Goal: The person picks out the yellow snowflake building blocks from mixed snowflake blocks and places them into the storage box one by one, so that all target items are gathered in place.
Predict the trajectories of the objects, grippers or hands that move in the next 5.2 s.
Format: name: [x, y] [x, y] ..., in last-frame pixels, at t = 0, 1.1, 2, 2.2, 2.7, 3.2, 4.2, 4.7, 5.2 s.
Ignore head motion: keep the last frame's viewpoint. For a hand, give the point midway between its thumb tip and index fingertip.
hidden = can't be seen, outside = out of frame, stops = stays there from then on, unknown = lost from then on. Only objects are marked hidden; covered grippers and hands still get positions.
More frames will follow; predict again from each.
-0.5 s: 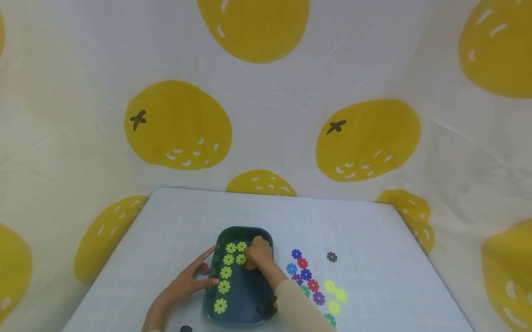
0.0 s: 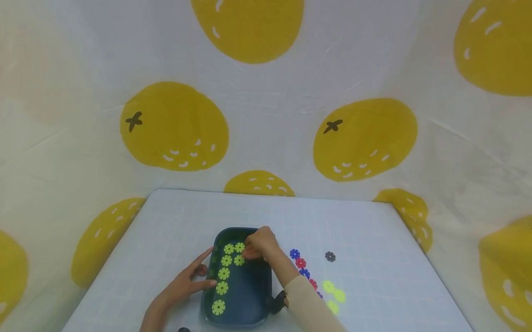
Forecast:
yellow snowflake block: [340, 295] [340, 295] [340, 295] [340, 295] [339, 293] [343, 296] [341, 290] [317, 269] [283, 257]
right hand: [245, 245] [343, 278] [341, 295] [341, 296] [340, 296] [343, 300] [341, 292] [315, 270] [279, 258]

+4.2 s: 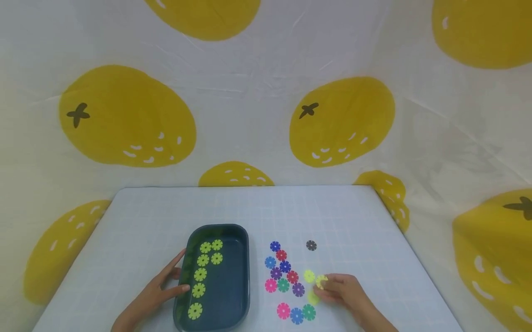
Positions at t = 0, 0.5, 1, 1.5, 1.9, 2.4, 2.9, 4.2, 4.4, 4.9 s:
yellow snowflake block: [322, 281] [295, 265] [258, 256] [225, 246] [218, 253] [213, 262] [214, 273] stops
right hand: [322, 284] [293, 267] [253, 259] [221, 247] [213, 253] [210, 264] [214, 277] [223, 252] [228, 251] [299, 257]

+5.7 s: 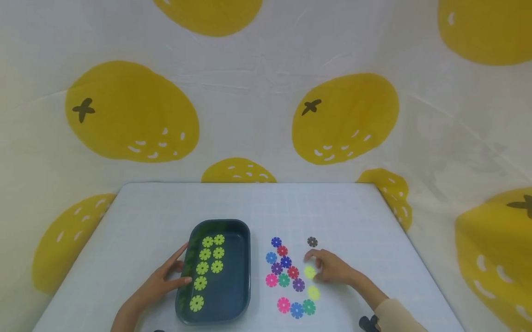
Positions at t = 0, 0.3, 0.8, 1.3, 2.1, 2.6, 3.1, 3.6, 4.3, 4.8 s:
yellow snowflake block: [310, 272] [310, 272] [310, 272] [313, 273] [315, 269] [316, 267] [314, 268] [308, 267] [297, 265] [282, 260]
right hand: [310, 274] [309, 274] [311, 276] [312, 277] [317, 273] [318, 270] [316, 271] [310, 270] [296, 268] [280, 261]

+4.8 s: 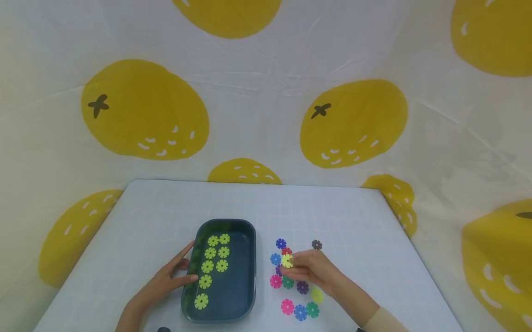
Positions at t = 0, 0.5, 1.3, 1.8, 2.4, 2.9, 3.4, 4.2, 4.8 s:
yellow snowflake block: [288, 261] [266, 254] [235, 246] [216, 248] [213, 247] [219, 265] [224, 274] [224, 281] [224, 281]
right hand: [285, 262] [263, 255] [232, 247] [212, 248] [211, 248] [215, 265] [221, 275] [227, 281] [230, 255]

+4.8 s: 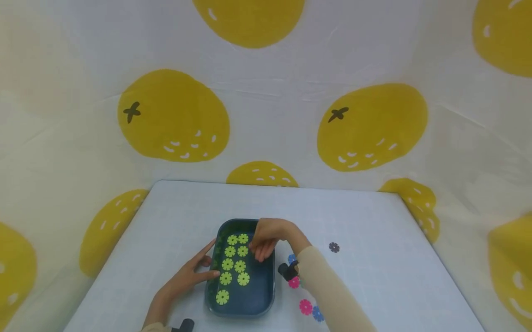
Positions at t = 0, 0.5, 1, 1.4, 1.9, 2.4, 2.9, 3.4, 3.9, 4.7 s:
right hand: [249, 253] [302, 261] [336, 291] [334, 296] [333, 299] [335, 297] [337, 297] stops

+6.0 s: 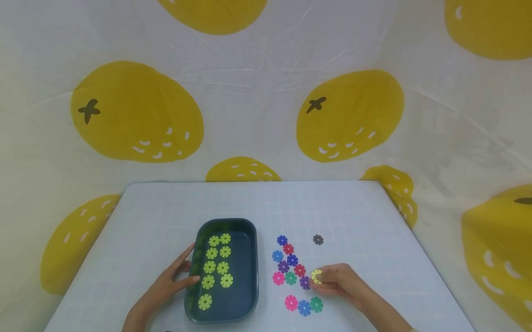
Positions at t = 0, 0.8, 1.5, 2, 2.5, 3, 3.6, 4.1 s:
yellow snowflake block: [317, 276] [289, 266] [248, 253] [222, 249] [223, 260] [225, 274] [230, 291] [228, 297]
right hand: [316, 279] [287, 267] [241, 254] [217, 249] [219, 261] [221, 276] [225, 290] [225, 297]

